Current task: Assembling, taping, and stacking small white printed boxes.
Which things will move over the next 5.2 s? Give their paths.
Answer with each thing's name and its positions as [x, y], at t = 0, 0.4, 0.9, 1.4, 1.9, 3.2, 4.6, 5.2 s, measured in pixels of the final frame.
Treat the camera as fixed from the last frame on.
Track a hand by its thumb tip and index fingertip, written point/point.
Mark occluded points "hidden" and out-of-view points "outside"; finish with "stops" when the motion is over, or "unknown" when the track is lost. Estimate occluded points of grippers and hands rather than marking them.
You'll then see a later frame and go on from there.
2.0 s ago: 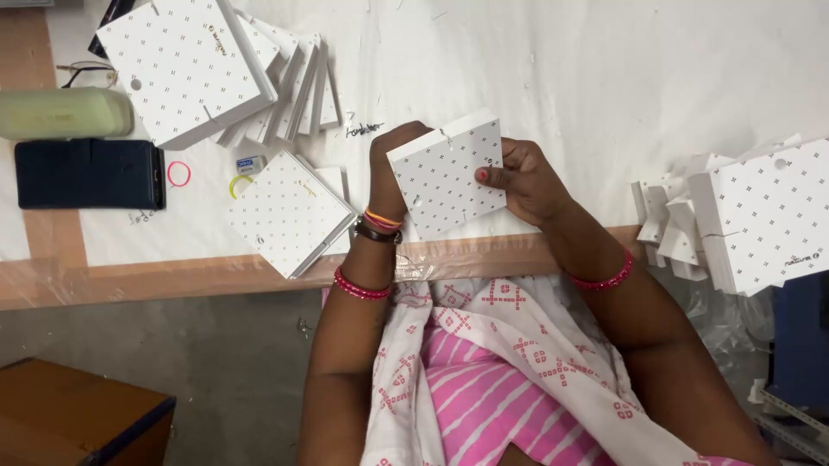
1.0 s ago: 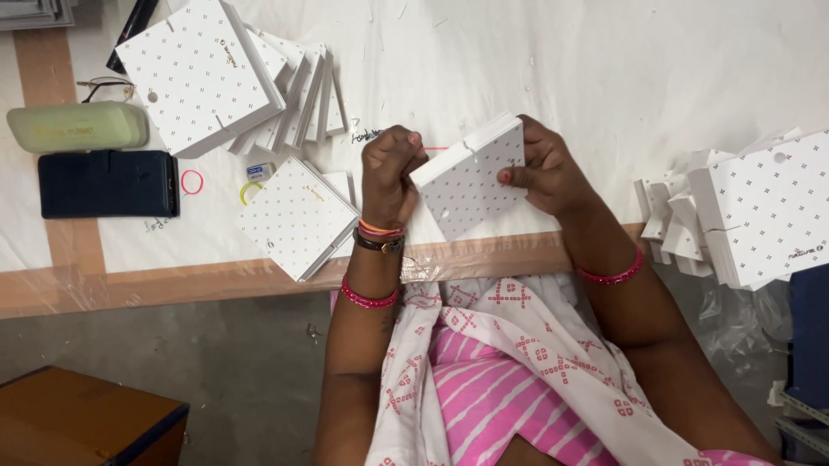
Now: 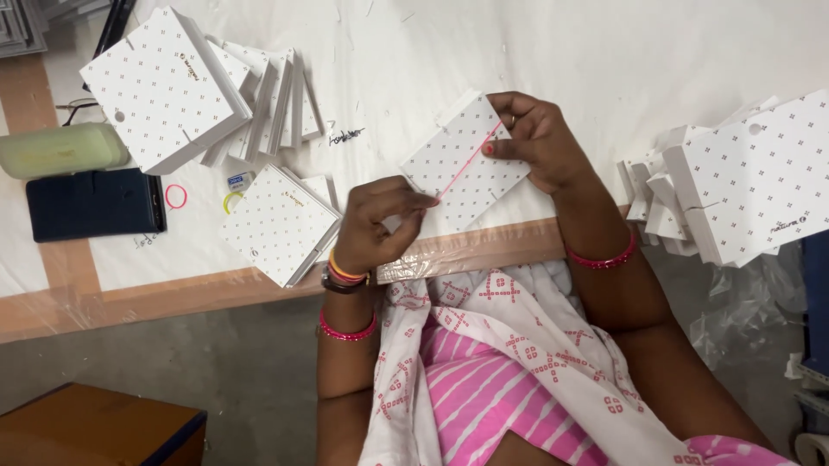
white dotted card stack: [464, 162] [457, 139] [433, 132] [419, 92] [372, 59] stops
pink rubber band: [469, 160] [465, 149] [443, 142] [423, 89] outside stops
white dotted card stack: [280, 225] [280, 225] [280, 225] [280, 225] [280, 225] [332, 189] [370, 213] [407, 206]
left hand: [416, 211]/[432, 202] [413, 174]/[381, 167] [406, 154]/[396, 132] [380, 95]/[364, 82] [406, 85]/[340, 29] [307, 217]/[298, 199] [315, 231]/[267, 180] [336, 234]/[333, 217]
right hand: [484, 149]/[477, 108] [486, 142]/[501, 109] [470, 134]/[469, 122] [476, 140]/[488, 98] [478, 212]/[470, 193] [389, 196]/[379, 186] [393, 205]/[387, 190] [452, 205]/[456, 167]

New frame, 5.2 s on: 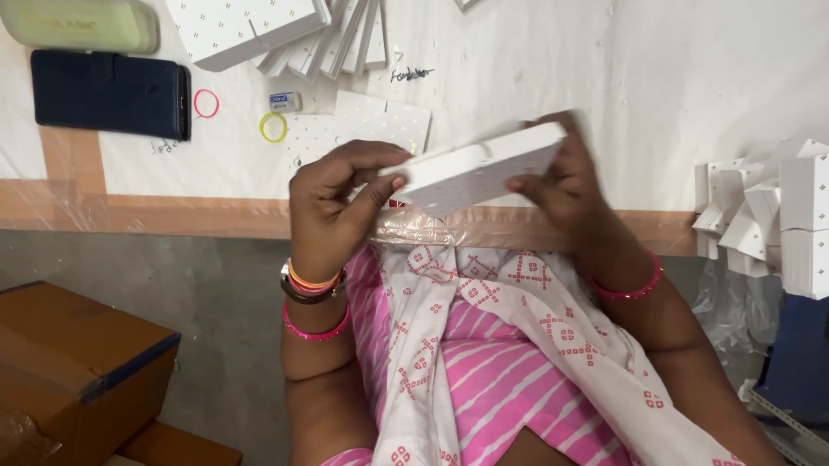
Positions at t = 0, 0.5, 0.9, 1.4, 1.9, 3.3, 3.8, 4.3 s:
white dotted card stack: [474, 168] [538, 154] [538, 149] [538, 152] [533, 146] [529, 146] [535, 130] [531, 127]
white dotted card stack: [363, 129] [373, 148] [321, 162] [313, 156] stops
left hand: [388, 181]/[390, 161] [368, 144]/[330, 89] [284, 156]/[264, 132] [498, 197]/[475, 114] [496, 174]/[485, 109] [489, 153]/[498, 122] [484, 144]/[499, 109] [487, 145]/[492, 109]
right hand: [511, 180]/[527, 140] [544, 163]/[554, 143] [547, 159]/[558, 137] [533, 173]/[571, 101] [532, 172]/[570, 115] unknown

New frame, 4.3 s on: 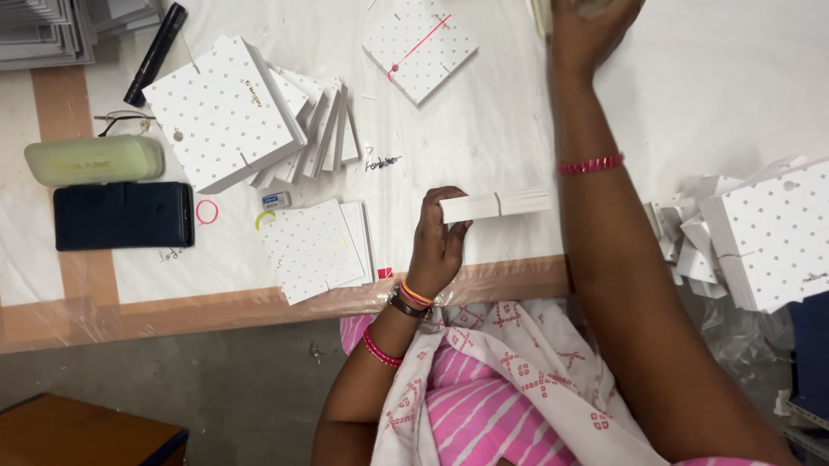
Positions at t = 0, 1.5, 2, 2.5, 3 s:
white dotted card stack: [495, 205] [485, 143] [485, 134] [483, 134] [481, 140]
cream tape dispenser: [549, 16] [570, 23] stops
right hand: outside [502, 161]/[505, 128] [504, 152]/[505, 120] [502, 152]/[506, 114] [498, 159]/[500, 121]

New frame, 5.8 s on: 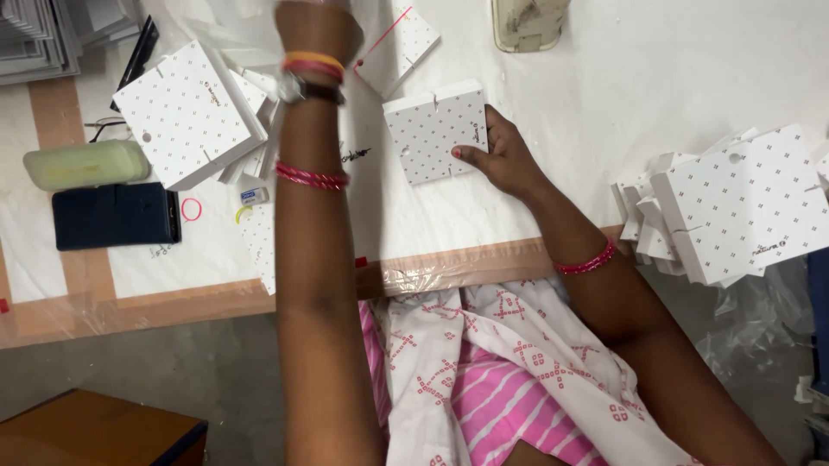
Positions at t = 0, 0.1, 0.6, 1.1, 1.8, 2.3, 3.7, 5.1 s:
white dotted card stack: [437, 132] [435, 133] [442, 143] [541, 111] [538, 142] [532, 129] [503, 132] [518, 200]
clear plastic bag of paper strips: hidden [267, 37] [298, 64] stops
white paper strip: hidden hidden [343, 126] [405, 188] [328, 226] [377, 228] [342, 220] [342, 220]
right hand: [455, 152]/[454, 120] [454, 151]/[453, 119] [463, 161]/[460, 126] [536, 145]/[527, 120] [551, 165]/[535, 146] [541, 152]/[527, 121] [505, 159]/[517, 120] [529, 200]/[537, 187]

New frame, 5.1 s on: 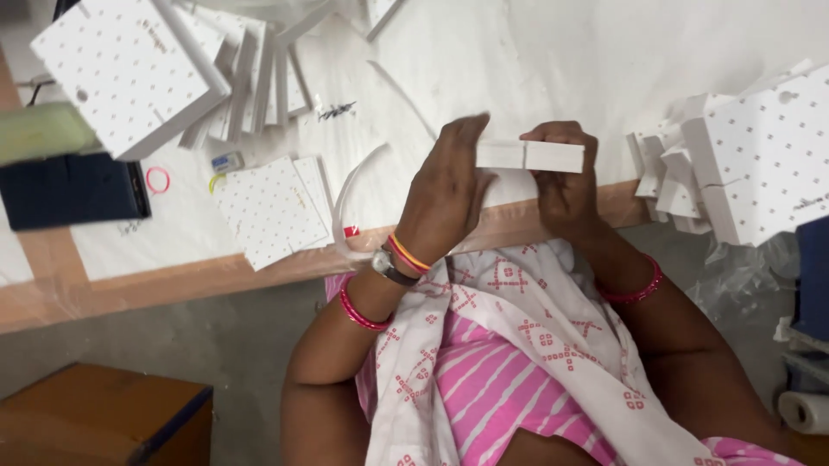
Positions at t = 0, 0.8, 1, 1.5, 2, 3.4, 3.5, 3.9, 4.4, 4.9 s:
white dotted card stack: [528, 157] [529, 154] [526, 155] [530, 158] [521, 188] [490, 173] [487, 173] [482, 162] [492, 163] [488, 148]
white dotted card stack: [272, 210] [295, 205] [298, 209] [258, 207] [488, 112] [479, 116] [478, 119] [479, 109] [479, 96] [460, 52]
left hand: [479, 171]/[471, 119] [306, 228]/[235, 203] [310, 228]/[233, 202] [277, 227]/[222, 209] [460, 139]/[451, 99] [435, 132]/[431, 60] [436, 135]/[427, 54] [435, 129]/[442, 71] [434, 115]/[435, 77] [422, 95]/[402, 49]
right hand: [539, 156]/[549, 141] [540, 160]/[559, 140] [541, 159]/[556, 142] [542, 161]/[560, 144] [536, 179]/[550, 161] [517, 163]/[520, 145] [512, 164]/[514, 147] [509, 155]/[512, 135] [514, 154]/[525, 116] [509, 150]/[516, 125]

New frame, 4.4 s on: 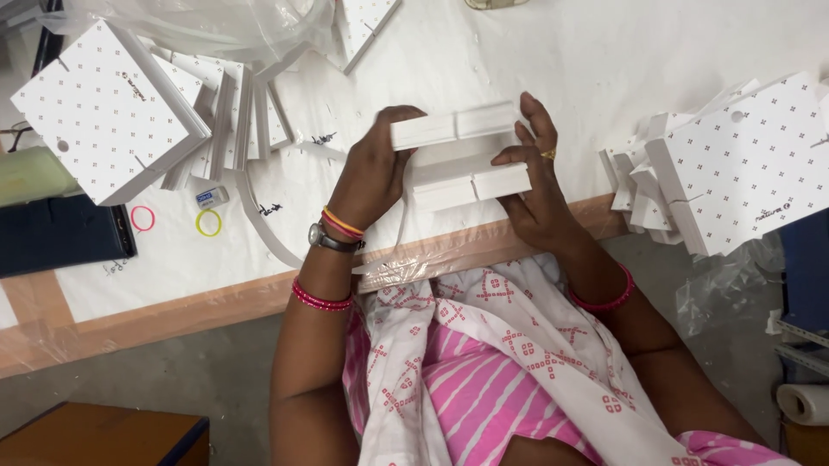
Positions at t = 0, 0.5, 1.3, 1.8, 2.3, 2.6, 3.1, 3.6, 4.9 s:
white dotted card stack: [471, 186] [467, 172] [457, 157] [461, 159] [472, 174] [471, 159] [511, 169] [472, 172] [471, 161]
white dotted card stack: [453, 126] [433, 83] [449, 116] [456, 127] [470, 146] [470, 133] [514, 142] [469, 145] [470, 130]
left hand: [412, 145]/[410, 110] [400, 125]/[378, 84] [428, 198]/[409, 106] [429, 176]/[407, 116] [438, 177]/[397, 110] [443, 182]/[399, 107] [540, 221]/[478, 105] [443, 195]/[415, 114] [417, 181]/[417, 114]
right hand: [493, 176]/[498, 141] [488, 172]/[491, 149] [478, 162]/[481, 130] [479, 162]/[500, 127] [478, 170]/[522, 101] [484, 167]/[517, 105] [487, 176]/[520, 108] [481, 176]/[519, 112] [472, 182]/[497, 122]

